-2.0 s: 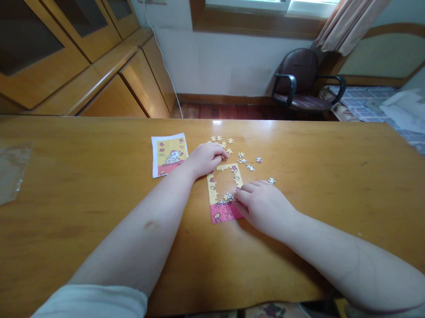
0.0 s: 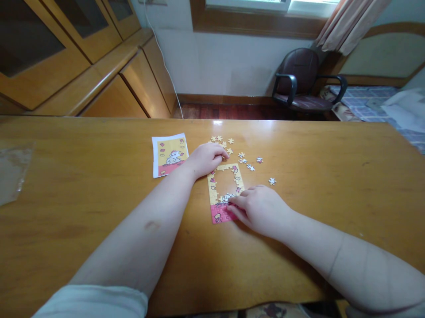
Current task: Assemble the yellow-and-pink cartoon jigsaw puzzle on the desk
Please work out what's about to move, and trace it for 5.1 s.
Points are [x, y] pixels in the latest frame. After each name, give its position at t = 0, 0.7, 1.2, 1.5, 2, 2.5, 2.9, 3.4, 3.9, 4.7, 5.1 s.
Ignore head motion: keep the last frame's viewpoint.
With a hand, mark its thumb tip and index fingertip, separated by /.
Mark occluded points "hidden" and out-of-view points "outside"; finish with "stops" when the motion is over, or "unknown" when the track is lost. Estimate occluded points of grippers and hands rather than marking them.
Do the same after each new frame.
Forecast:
right hand: [230, 207]/[239, 210] [226, 211]/[226, 199] [223, 216]/[219, 192] [223, 217]/[219, 193] [223, 216]/[218, 196] [224, 216]/[220, 200] [225, 218]/[224, 207] [225, 218]/[221, 204] [224, 218]/[220, 202] [229, 199]/[231, 198] [267, 183]/[268, 185]

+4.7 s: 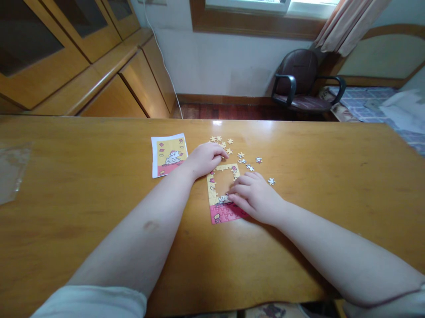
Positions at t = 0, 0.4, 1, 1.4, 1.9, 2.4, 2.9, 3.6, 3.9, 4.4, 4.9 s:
white puzzle piece with dark lines: [272, 181] [271, 181] [271, 181] [268, 184] [250, 191] [233, 193] stops
right hand: [228, 199]/[230, 198] [267, 183]/[267, 185] [273, 186]/[277, 183] [271, 187]/[272, 186] [253, 192]/[250, 192] [238, 194]/[231, 193] [236, 189]/[231, 189] [237, 191]/[233, 189] [237, 191]/[232, 190] [239, 197]/[244, 201] [239, 197]/[239, 199]

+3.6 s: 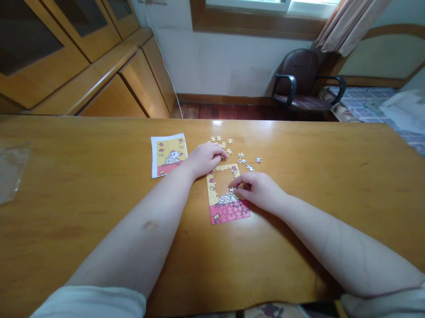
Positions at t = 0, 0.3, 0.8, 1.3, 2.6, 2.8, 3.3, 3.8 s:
white puzzle piece with yellow edge: [250, 167] [250, 167] [250, 167] [250, 167] [250, 168] [249, 168] [249, 171] [243, 176]
right hand: [237, 191]/[232, 190] [237, 192]/[232, 191] [239, 197]/[243, 201] [239, 197]/[239, 199] [244, 176]/[244, 178] [253, 167]/[255, 168] [253, 173]/[254, 174] [251, 178]/[251, 179]

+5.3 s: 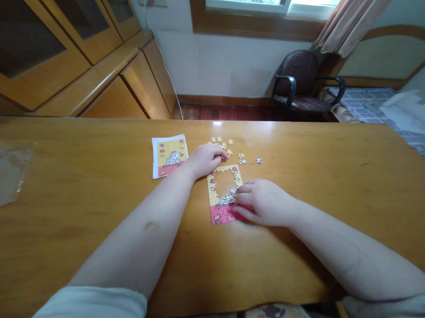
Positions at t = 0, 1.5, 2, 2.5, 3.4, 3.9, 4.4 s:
right hand: [234, 210]/[240, 210] [232, 212]/[229, 201] [231, 210]/[231, 201] [231, 209]/[232, 200] [231, 208]/[230, 198] [230, 211]/[225, 196] [231, 201]/[230, 189]

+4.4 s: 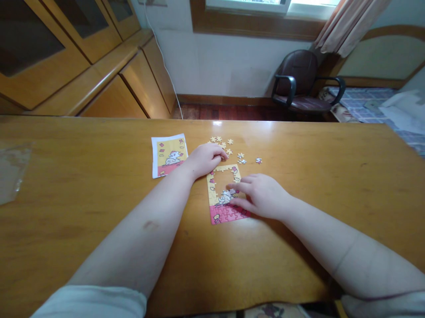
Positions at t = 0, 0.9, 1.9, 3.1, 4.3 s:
pale yellow puzzle piece: [240, 155] [240, 156] [250, 161] [244, 176] [234, 188]
white patterned puzzle piece: [242, 161] hidden hidden [256, 172] hidden
right hand: [231, 200]/[229, 189] [240, 173]/[240, 157] [251, 163]/[251, 160] [252, 176]/[249, 175] [236, 203]/[237, 203]

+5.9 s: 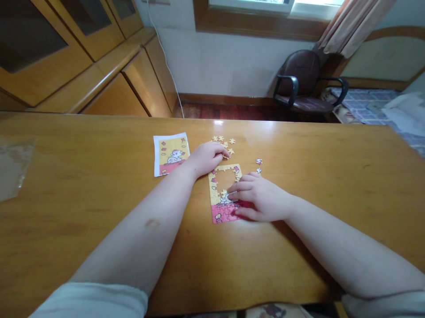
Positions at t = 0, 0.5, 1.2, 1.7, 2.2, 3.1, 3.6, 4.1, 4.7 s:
right hand: [234, 214]/[228, 203] [234, 218]/[226, 203] [232, 224]/[222, 199] [230, 219]/[222, 196] [230, 219]/[221, 196] [232, 211]/[226, 190] [234, 196]/[235, 185] [258, 161]/[259, 163] [259, 161]/[254, 161]

